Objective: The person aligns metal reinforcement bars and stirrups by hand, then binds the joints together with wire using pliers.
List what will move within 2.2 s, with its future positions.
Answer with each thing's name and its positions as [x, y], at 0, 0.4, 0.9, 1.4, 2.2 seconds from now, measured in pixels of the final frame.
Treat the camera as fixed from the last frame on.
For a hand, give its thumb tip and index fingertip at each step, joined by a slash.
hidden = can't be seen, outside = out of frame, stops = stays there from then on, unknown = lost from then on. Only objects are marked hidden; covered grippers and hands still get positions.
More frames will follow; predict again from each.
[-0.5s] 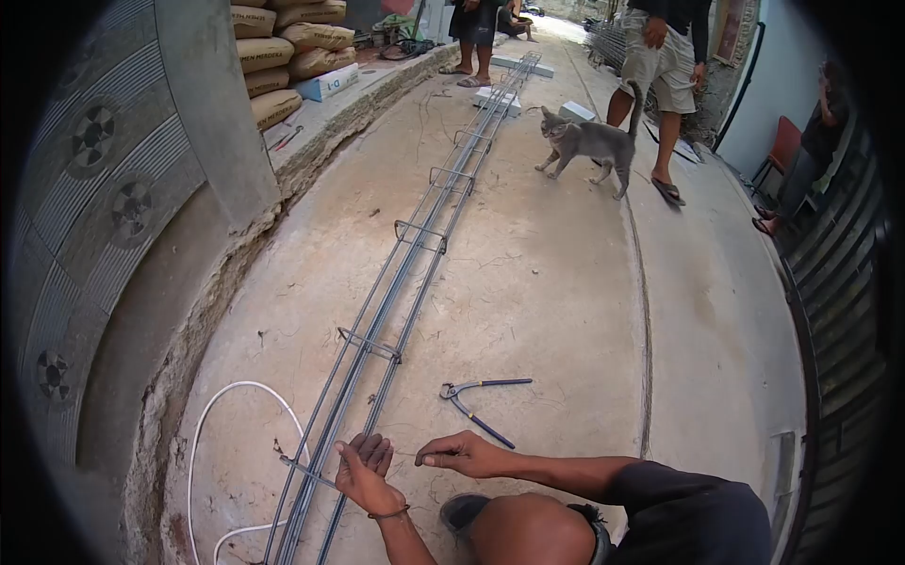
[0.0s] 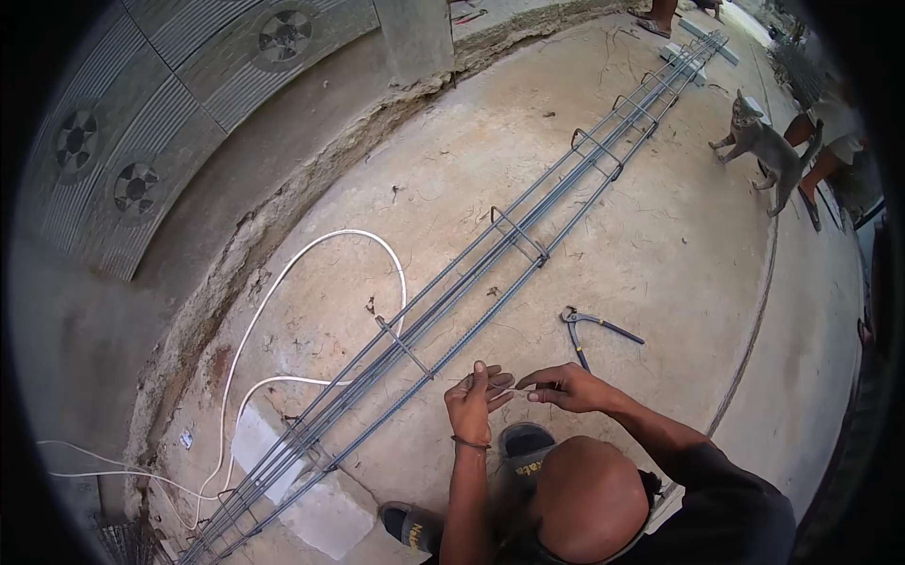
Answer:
short piece of thin tie wire: [509, 390] [500, 368] [471, 371] [465, 384] [471, 363]
left hand: [479, 362]/[498, 372] [439, 374]/[421, 376] [427, 375]/[421, 380] [432, 373]/[404, 360] [430, 382]/[403, 355]
right hand: [532, 400]/[526, 393] [533, 385]/[527, 380] [491, 392]/[482, 386] [485, 395]/[481, 394] [487, 380]/[485, 376]

